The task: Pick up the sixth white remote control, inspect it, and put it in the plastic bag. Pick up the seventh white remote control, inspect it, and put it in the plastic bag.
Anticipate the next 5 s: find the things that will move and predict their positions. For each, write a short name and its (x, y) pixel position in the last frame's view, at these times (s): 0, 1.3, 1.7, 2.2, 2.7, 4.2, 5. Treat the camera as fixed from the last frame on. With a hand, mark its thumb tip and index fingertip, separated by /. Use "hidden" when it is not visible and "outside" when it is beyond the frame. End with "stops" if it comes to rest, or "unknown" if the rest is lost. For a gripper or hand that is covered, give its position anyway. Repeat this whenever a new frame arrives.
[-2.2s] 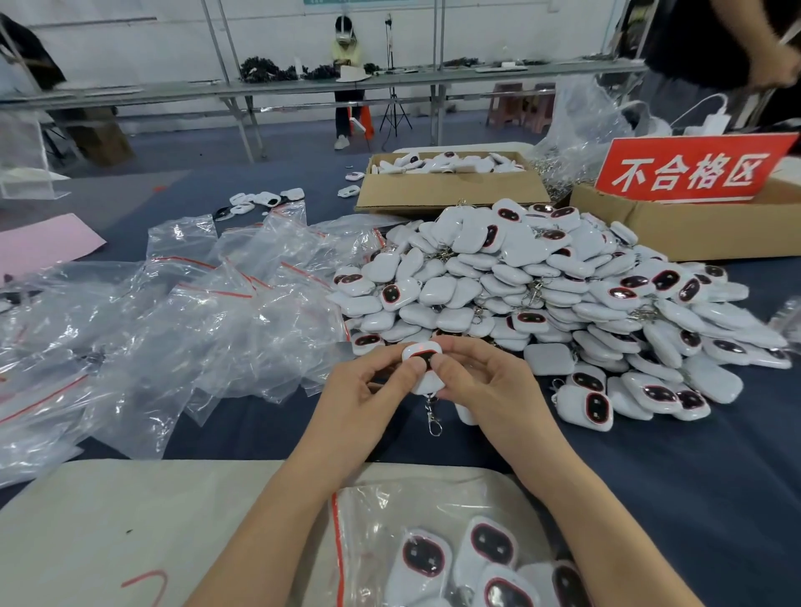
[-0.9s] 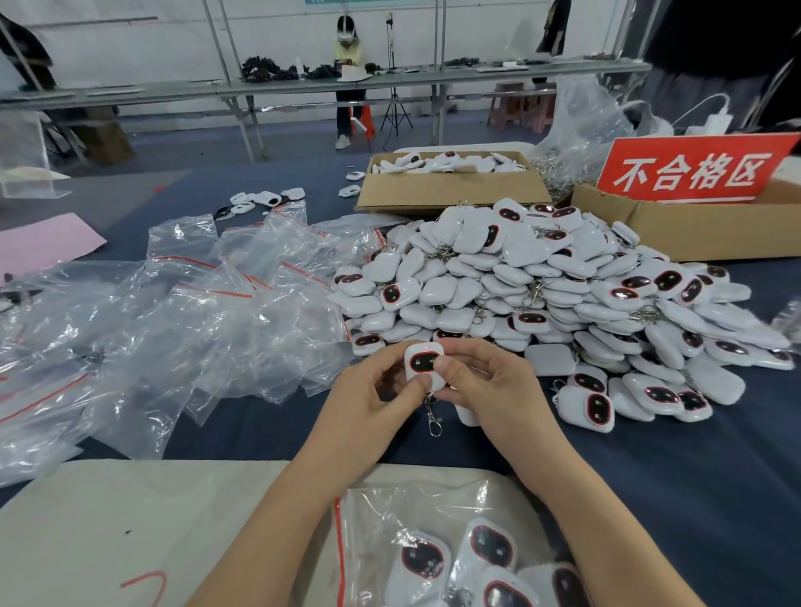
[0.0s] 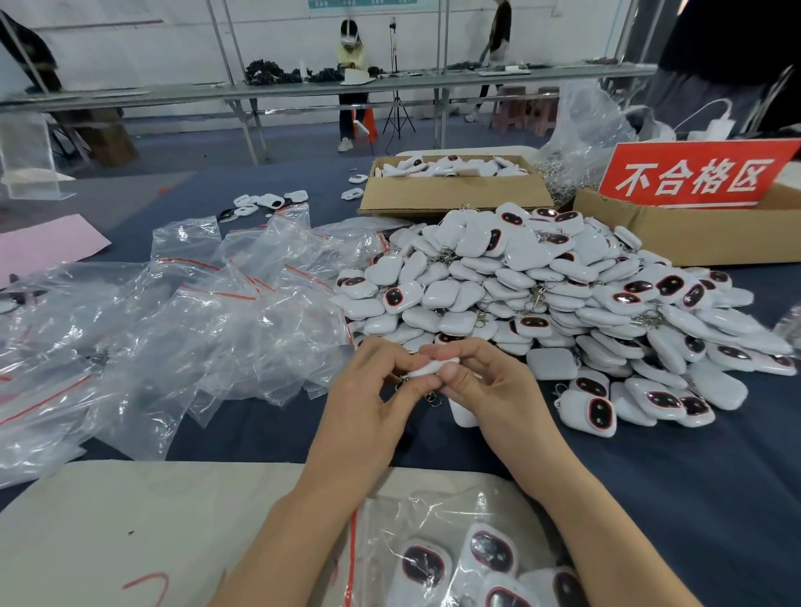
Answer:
white keychain remote control: (429, 368) (420, 356) (419, 368) (413, 374) (415, 374) (317, 606) (365, 592)
left hand: (437, 368)/(426, 375) (402, 351)/(417, 340) (398, 345)/(428, 344) (414, 353)/(415, 322) (411, 356)/(417, 333) outside/(307, 551) (321, 560)/(319, 558)
right hand: (442, 365)/(431, 359) (432, 370)/(427, 337) (419, 387)/(425, 358) (425, 373)/(431, 352) (426, 375)/(439, 360) (464, 388)/(436, 385) (461, 388)/(435, 385)

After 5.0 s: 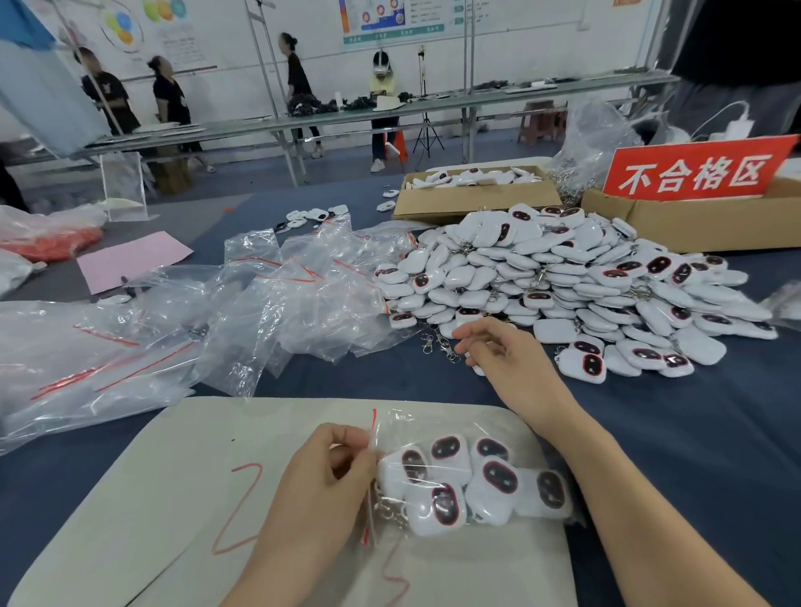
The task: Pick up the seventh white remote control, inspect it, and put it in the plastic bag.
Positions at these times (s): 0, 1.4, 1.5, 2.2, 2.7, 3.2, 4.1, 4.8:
white keychain remote control: (479, 368) (448, 343) (446, 339) (446, 331) (437, 336) stops
clear zip bag of remotes: (466, 477) (469, 493) stops
left hand: (370, 454)/(369, 450) (439, 335)/(447, 325) (434, 336)/(441, 319) (440, 333)/(438, 324) (432, 334)/(439, 328) stops
right hand: (474, 342)/(453, 337) (436, 356)/(439, 308) (435, 354)/(440, 305) (456, 327)/(444, 312) (447, 338)/(434, 317) (445, 340)/(432, 319) (447, 337)/(433, 318) (445, 332)/(434, 318)

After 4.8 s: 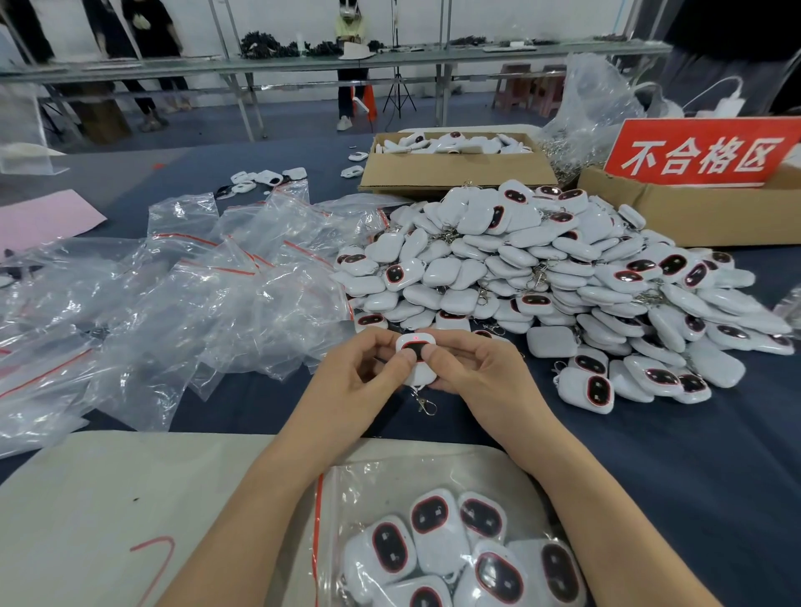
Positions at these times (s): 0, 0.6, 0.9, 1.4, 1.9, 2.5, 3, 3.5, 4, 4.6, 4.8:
white keychain remote control: (416, 357) (414, 357) (416, 353) (421, 351) (422, 346) (415, 352) (428, 345) (424, 337) (421, 352) (421, 362) (405, 340)
left hand: (412, 353)/(420, 350) (415, 368)/(416, 352) (417, 363)/(419, 348) (420, 357)/(424, 348) (417, 345)/(415, 325) (406, 360)/(409, 338) (410, 351)/(425, 335) (419, 351)/(415, 321) (410, 354)/(412, 340) (421, 354)/(429, 329) (394, 346)/(398, 328)
right hand: (422, 347)/(409, 332) (425, 352)/(411, 338) (428, 349)/(414, 336) (430, 350)/(423, 346) (429, 360)/(419, 323) (425, 357)/(408, 327) (420, 364)/(432, 343) (424, 356)/(434, 344) (427, 357)/(423, 328) (433, 346)/(421, 326) (435, 340)/(425, 320)

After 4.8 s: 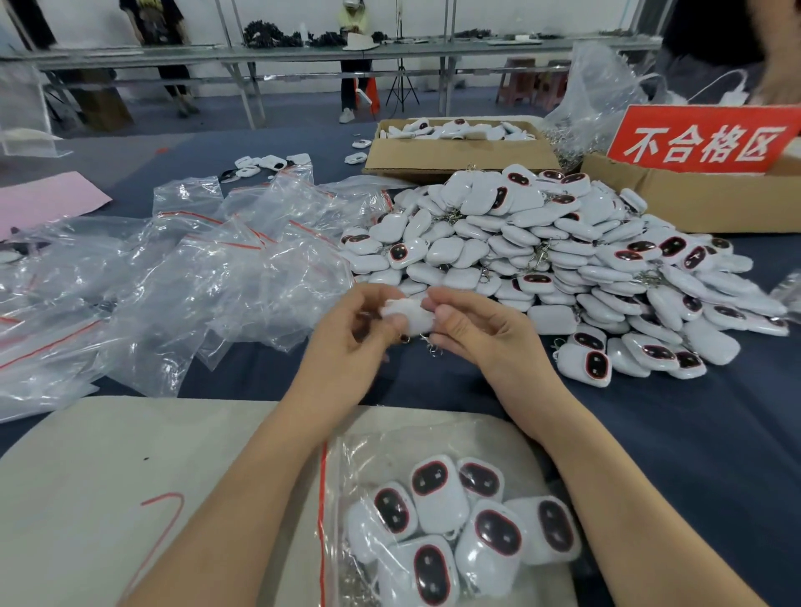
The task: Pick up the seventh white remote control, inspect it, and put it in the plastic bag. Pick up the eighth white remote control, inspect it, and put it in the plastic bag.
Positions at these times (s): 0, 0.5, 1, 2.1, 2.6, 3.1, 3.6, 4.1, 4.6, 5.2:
white keychain remote control: (408, 315) (317, 354) (301, 486) (399, 495) stops
white keychain remote control: hidden (454, 310) (454, 310) (454, 310) (451, 298) (424, 289) (426, 300) stops
clear zip bag of remotes: (446, 516) (446, 516) (450, 493) (435, 483) stops
left hand: (398, 318)/(402, 298) (276, 361)/(285, 358) (253, 514)/(258, 478) (323, 389)/(350, 371) (363, 293)/(351, 279) (407, 292)/(419, 291) (422, 306)/(433, 303) (421, 305)/(432, 301) (424, 303)/(435, 297) (429, 321)/(431, 299)
right hand: (438, 311)/(429, 291) (454, 341)/(435, 331) (336, 438)/(328, 426) (446, 337)/(450, 303) (444, 301)/(456, 290) (431, 317)/(436, 300) (432, 307)/(429, 305) stops

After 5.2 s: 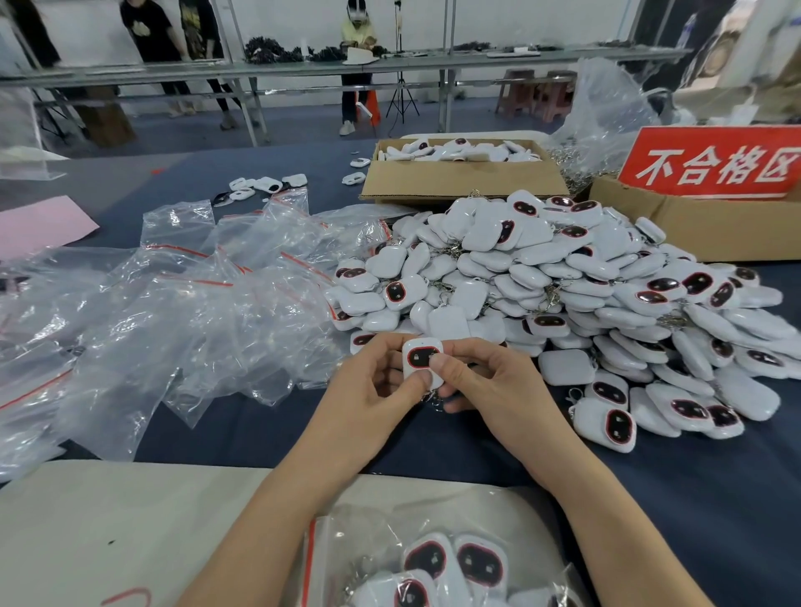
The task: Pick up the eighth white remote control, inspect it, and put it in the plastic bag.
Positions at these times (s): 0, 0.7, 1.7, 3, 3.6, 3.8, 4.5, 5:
white keychain remote control: (423, 362) (423, 351) (419, 356) (429, 358) (430, 350) (427, 357) (427, 364) (425, 378)
left hand: (430, 374)/(433, 351) (426, 361)/(432, 339) (419, 370)/(421, 336) (431, 373)/(442, 336) (425, 364)/(425, 326) (423, 367)/(419, 338) (420, 358)/(422, 349) (419, 365)/(425, 357)
right hand: (432, 357)/(430, 353) (437, 351)/(433, 333) (437, 360)/(435, 334) (436, 360)/(438, 348) (442, 357)/(437, 334) (436, 361)/(435, 335) (439, 354)/(435, 335) (436, 358)/(426, 341)

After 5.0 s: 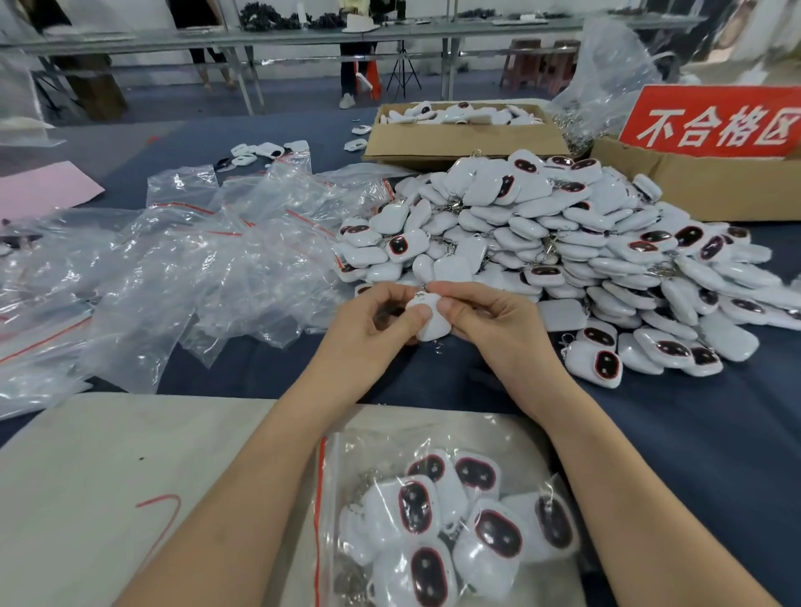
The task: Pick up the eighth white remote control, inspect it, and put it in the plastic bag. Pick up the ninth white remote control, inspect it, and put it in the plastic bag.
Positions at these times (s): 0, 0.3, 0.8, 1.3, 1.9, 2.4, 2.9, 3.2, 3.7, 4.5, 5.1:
white keychain remote control: (428, 317) (291, 302) (261, 412) (261, 453) (282, 517) (326, 503) hidden hidden hidden hidden hidden
white keychain remote control: hidden hidden (505, 321) (505, 321) (505, 321) (505, 321) (505, 321) (505, 321) (499, 318) (431, 304) (422, 310)
clear zip bag of remotes: (446, 513) (446, 513) (446, 513) (446, 513) (446, 513) (434, 488) (436, 497) stops
left hand: (422, 306)/(428, 299) (293, 315)/(285, 296) (272, 433)/(269, 414) (254, 472)/(250, 420) (254, 505)/(289, 484) (293, 490)/(302, 503) (352, 522)/(350, 450) (263, 501)/(287, 439) (272, 382)/(293, 352) (427, 341)/(434, 298) (412, 308)/(414, 337)
right hand: (439, 299)/(429, 283) (473, 304)/(458, 290) (515, 344)/(498, 331) (506, 443)/(481, 430) (516, 379)/(471, 374) (321, 446)/(319, 449) (312, 454)/(316, 462) (344, 386)/(335, 390) (465, 307)/(479, 297) (444, 294)/(442, 331) (433, 307)/(429, 303)

